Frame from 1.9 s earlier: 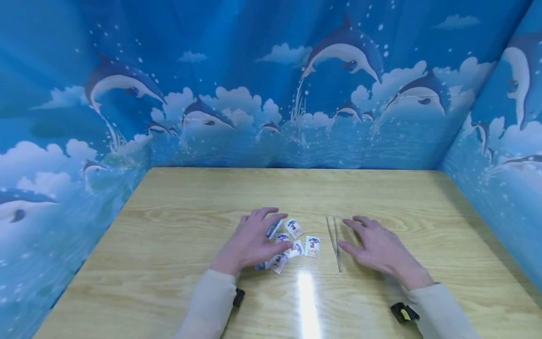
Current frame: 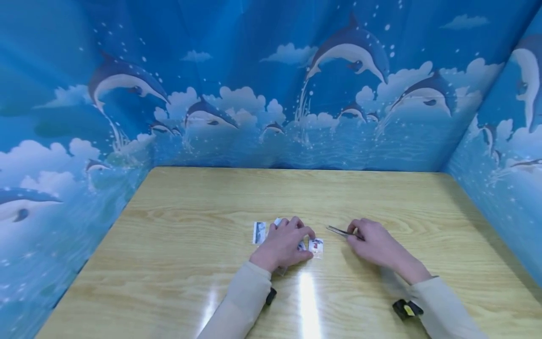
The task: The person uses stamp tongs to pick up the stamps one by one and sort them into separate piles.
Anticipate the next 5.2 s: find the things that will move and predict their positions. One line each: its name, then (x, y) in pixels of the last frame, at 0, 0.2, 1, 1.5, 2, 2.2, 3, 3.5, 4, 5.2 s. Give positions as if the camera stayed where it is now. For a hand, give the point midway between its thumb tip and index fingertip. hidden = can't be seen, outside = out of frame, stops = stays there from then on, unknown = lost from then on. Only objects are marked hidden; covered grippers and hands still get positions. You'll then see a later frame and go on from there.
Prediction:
metal stamp tongs: (347, 234) (349, 235) (340, 249) (339, 248) (341, 247) (344, 246) (358, 237) (371, 231) (382, 218) (386, 199)
white stamp with cartoon figure: (316, 248) (316, 247) (316, 247) (315, 247) (317, 244) (320, 244) (335, 232) (347, 223) (360, 208) (371, 197)
left hand: (314, 247) (313, 247) (314, 247) (314, 247) (313, 243) (309, 240) (297, 247) (302, 249) stops
right hand: (347, 237) (347, 238) (341, 252) (340, 252) (343, 250) (345, 250) (361, 241) (374, 234) (386, 222) (390, 203)

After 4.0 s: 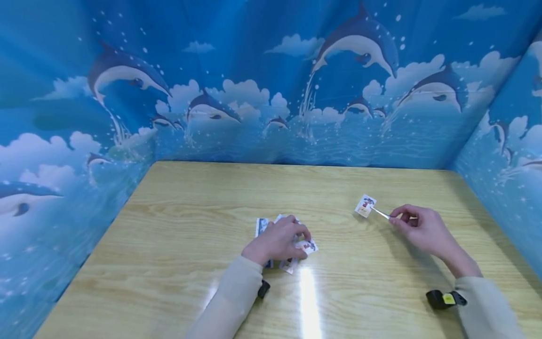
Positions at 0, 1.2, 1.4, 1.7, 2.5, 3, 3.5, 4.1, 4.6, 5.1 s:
metal stamp tongs: (387, 217) (392, 198) (391, 197) (391, 195) (373, 212) (361, 223) (347, 233) (334, 244) stops
white stamp with cartoon figure: (365, 206) (376, 195) stops
right hand: (391, 221) (395, 201) (395, 199) (395, 198) (377, 215) (364, 226) (350, 238) (338, 248) stops

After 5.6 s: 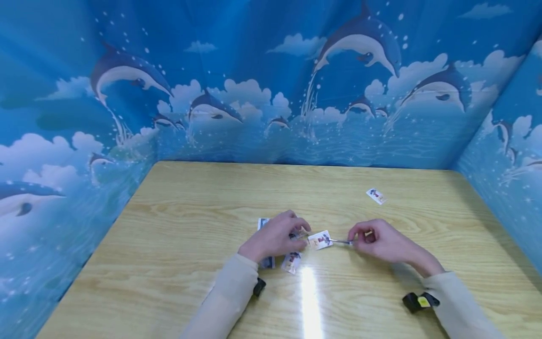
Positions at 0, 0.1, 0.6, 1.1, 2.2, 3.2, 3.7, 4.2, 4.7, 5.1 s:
metal stamp tongs: (346, 242) (349, 241) (363, 224) (372, 218) (391, 214) (398, 210) (402, 210) (396, 209) (370, 218) (355, 225)
white stamp with cartoon figure: (320, 240) (323, 238) (337, 218) (345, 210) (364, 202) (373, 200) stops
left hand: (307, 238) (304, 236) (298, 227) stops
right hand: (352, 245) (355, 243) (369, 227) (378, 222) (395, 216) (403, 214) (405, 212) (399, 212) (374, 220) (357, 228)

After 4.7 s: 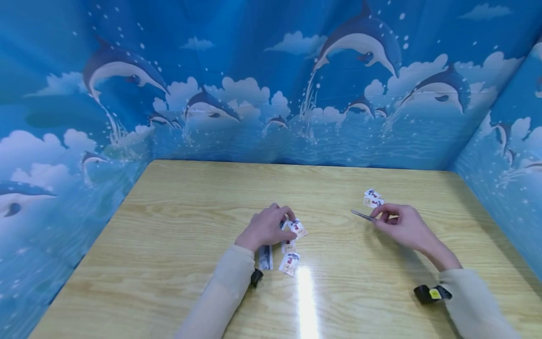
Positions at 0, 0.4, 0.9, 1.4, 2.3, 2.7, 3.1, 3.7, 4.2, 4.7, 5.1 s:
metal stamp tongs: (369, 218) (354, 226) (345, 228) (337, 231) (325, 232) (323, 232) (322, 232) (323, 232) (334, 231) (345, 229) (358, 227)
white stamp with cartoon figure: (297, 229) (298, 229) (298, 229) (297, 229) (298, 229) (297, 229) (298, 229) (298, 229) (309, 224) (321, 220) (334, 217)
left hand: (295, 230) (295, 229) (295, 229) (295, 229) (295, 229) (295, 229) (295, 230) (295, 229) (294, 224) (290, 224) (286, 239)
right hand: (372, 221) (356, 229) (347, 232) (338, 234) (327, 237) (325, 237) (324, 236) (325, 236) (337, 235) (350, 234) (363, 231)

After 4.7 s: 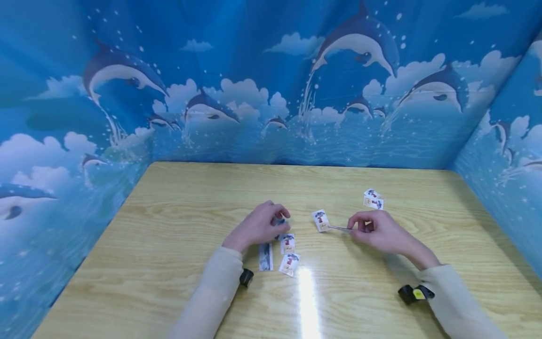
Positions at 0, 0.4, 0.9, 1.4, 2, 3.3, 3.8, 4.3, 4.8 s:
metal stamp tongs: (345, 229) (358, 227) (371, 220) (381, 213) (387, 213) (389, 217) (393, 222) (394, 219) (395, 215)
white stamp with cartoon figure: (321, 220) (333, 217) (348, 207) (360, 199) (366, 197) (367, 203) (371, 208) stops
left hand: (289, 225) (286, 240) (286, 246) stops
right hand: (350, 234) (363, 231) (376, 224) (384, 218) (388, 215) (391, 219) (395, 225) (396, 222) (397, 219)

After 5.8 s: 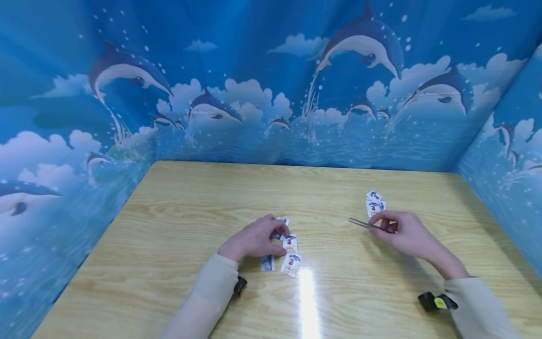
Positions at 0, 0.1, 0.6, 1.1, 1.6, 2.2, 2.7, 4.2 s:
metal stamp tongs: (370, 226) (365, 228) (349, 237) (331, 245) (325, 246) (317, 245) (314, 246) (340, 233)
white stamp with cartoon figure: (290, 244) (290, 244) (290, 244) (290, 243) (290, 243) (290, 243) (291, 243) (318, 227)
right hand: (370, 230) (365, 231) (350, 241) (331, 249) (324, 251) (316, 250) (314, 250) (344, 238)

